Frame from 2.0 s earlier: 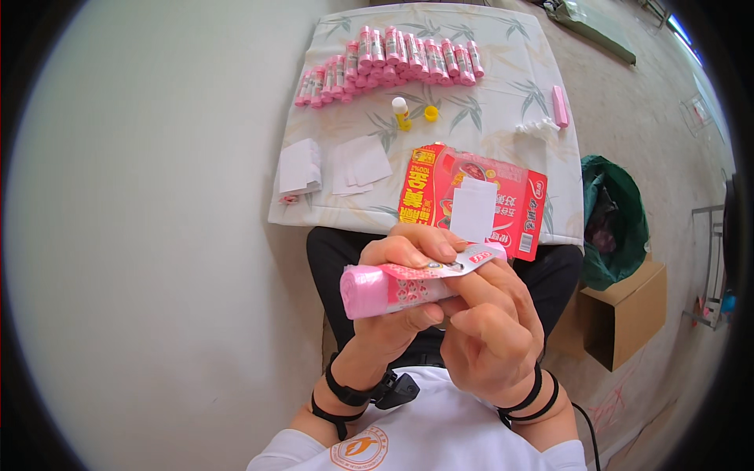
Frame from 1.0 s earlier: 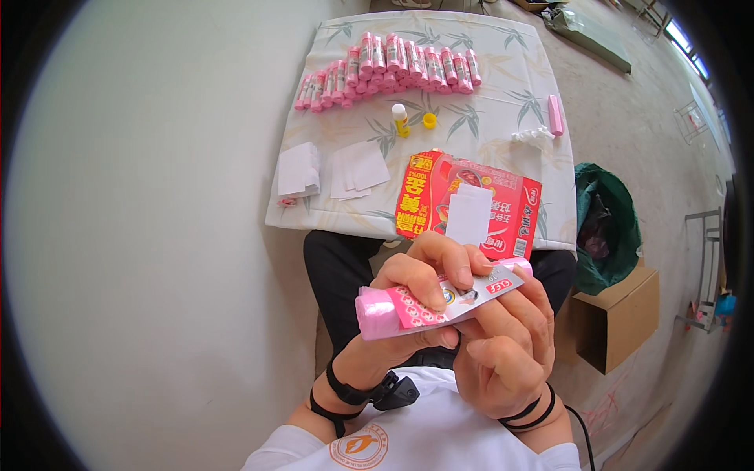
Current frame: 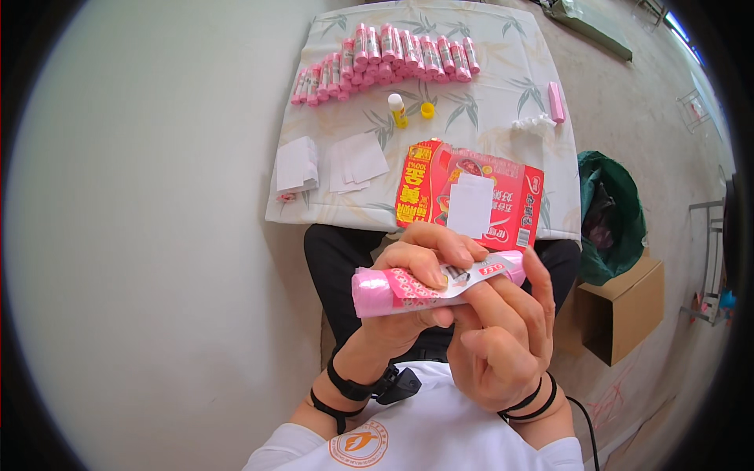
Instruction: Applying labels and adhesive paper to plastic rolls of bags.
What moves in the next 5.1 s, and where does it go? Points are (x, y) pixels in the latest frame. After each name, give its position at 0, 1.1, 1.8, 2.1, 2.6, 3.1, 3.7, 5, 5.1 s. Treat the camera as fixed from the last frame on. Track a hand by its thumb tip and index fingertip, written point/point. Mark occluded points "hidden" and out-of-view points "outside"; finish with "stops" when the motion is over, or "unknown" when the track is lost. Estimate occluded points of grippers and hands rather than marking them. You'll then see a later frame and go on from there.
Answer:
pink roll of plastic bags: (436, 285) (444, 301) (439, 293) (433, 283) (434, 283) (432, 291) (437, 288) (449, 270) (449, 271)
printed pink and silver label: (448, 283) (454, 302) (455, 297) (444, 283) (441, 283) (441, 292) (449, 289) (461, 254) (463, 254)
left hand: (441, 329)/(434, 288) (448, 351)/(443, 308) (432, 333)/(447, 299) (432, 323)/(437, 284) (438, 303)/(429, 276) (428, 279)/(413, 214) (434, 274)/(411, 214) (426, 251)/(429, 230) (426, 250)/(428, 230)
right hand: (448, 317)/(478, 330) (459, 303)/(467, 311) (465, 308)/(427, 311) (473, 297)/(453, 293) (443, 300)/(518, 242) (450, 327)/(476, 274) (461, 328)/(504, 251) (459, 293)/(458, 267) (460, 293)/(457, 267)

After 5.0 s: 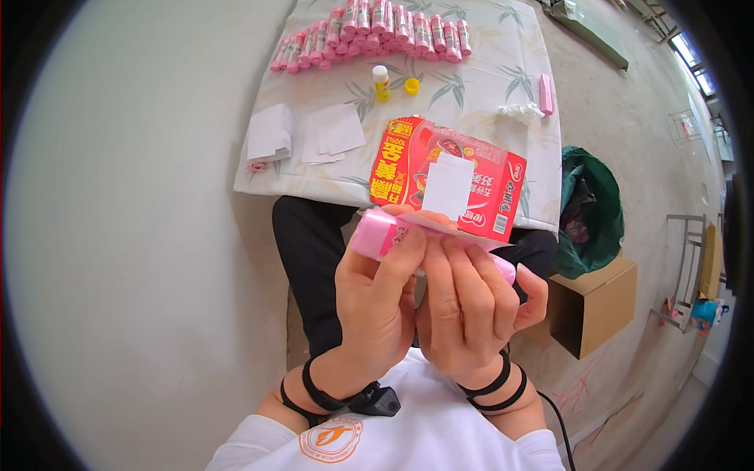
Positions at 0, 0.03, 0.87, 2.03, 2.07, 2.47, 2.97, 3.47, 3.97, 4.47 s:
pink roll of plastic bags: (431, 251) (431, 252) (440, 251) (456, 276) (457, 277) (463, 283) (460, 274) (473, 281) (478, 289) (482, 297)
printed pink and silver label: (445, 234) (447, 234) (452, 239) (470, 277) (472, 277) (479, 283) (475, 274) (486, 282) (493, 290) (497, 298)
left hand: (409, 228)/(411, 206) (408, 227)/(410, 206) (425, 248)/(396, 223) (416, 271)/(406, 225) (419, 274)/(407, 224) (440, 291)/(412, 233) (437, 282)/(408, 221) (444, 292)/(403, 249) (453, 301)/(407, 260) (455, 321)/(412, 272)
right hand: (440, 277)/(441, 248) (441, 276)/(441, 248) (458, 276)/(450, 247) (464, 295)/(464, 274) (464, 297)/(467, 276) (470, 302)/(470, 282) (467, 295)/(463, 277) (485, 303)/(478, 300) (485, 309)/(490, 303) (483, 319)/(497, 312)

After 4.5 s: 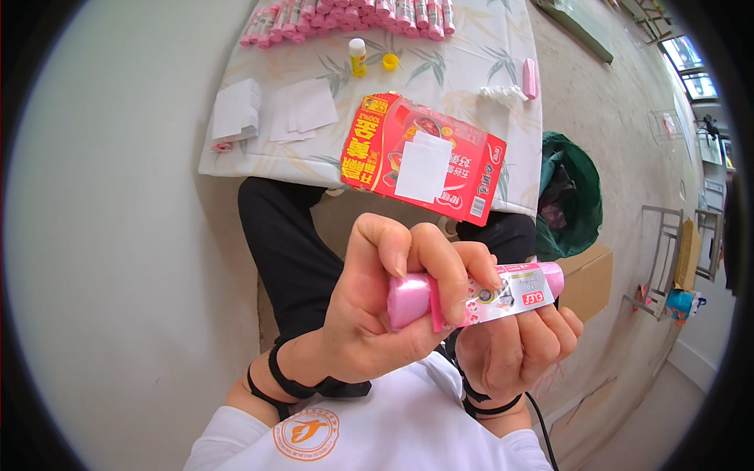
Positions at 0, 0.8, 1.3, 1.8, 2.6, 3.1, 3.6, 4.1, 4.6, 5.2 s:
pink roll of plastic bags: (475, 293) (469, 286) (471, 287) (469, 280) (457, 268) (455, 262) (456, 283) (468, 301) (471, 300) (466, 308)
printed pink and silver label: (491, 294) (486, 289) (486, 289) (483, 280) (466, 268) (463, 261) (464, 284) (475, 304) (477, 302) (469, 309)
left hand: (447, 323)/(400, 270) (453, 316)/(393, 256) (455, 318)/(393, 257) (466, 318)/(403, 250) (454, 304)/(399, 244) (453, 294)/(402, 240) (446, 316)/(388, 251) (448, 337)/(387, 273) (444, 332)/(398, 268) (446, 333)/(399, 265)
right hand: (471, 313)/(489, 308) (471, 307)/(481, 307) (477, 305)/(487, 307) (467, 304)/(488, 291) (474, 285)/(474, 272) (463, 281)/(468, 263) (458, 293)/(500, 336) (489, 296)/(620, 322) (465, 296)/(538, 244) (467, 308)/(511, 313)

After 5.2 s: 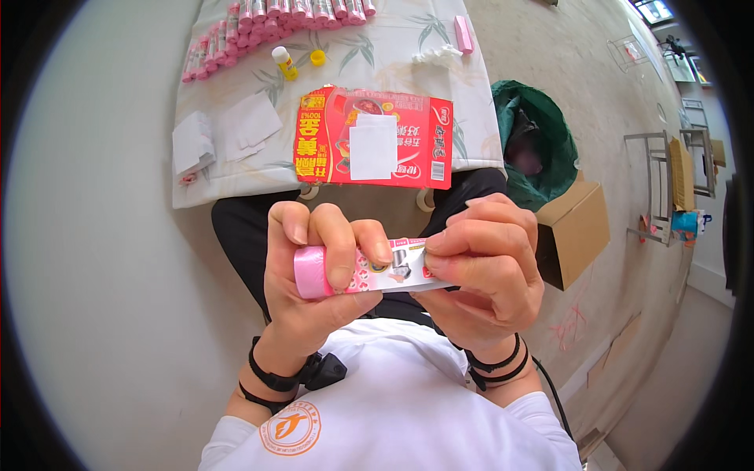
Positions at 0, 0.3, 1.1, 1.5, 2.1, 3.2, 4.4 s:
pink roll of plastic bags: (391, 266) (386, 257) (379, 243) (380, 264) (374, 236) (371, 185) (355, 213)
printed pink and silver label: (395, 266) (388, 255) (379, 242) (380, 264) (374, 236) (372, 188) (355, 215)
left hand: (382, 296)/(303, 236) (374, 278)/(298, 206) (358, 249)/(267, 210) (354, 258)/(257, 230) (338, 235)/(246, 207) (385, 162)/(380, 132) (339, 180)/(365, 156)
right hand: (405, 268)/(441, 261) (395, 262)/(440, 252) (382, 268)/(423, 224) (377, 283)/(428, 257) (369, 255)/(431, 244) (445, 171)/(389, 185) (371, 253)/(340, 255)

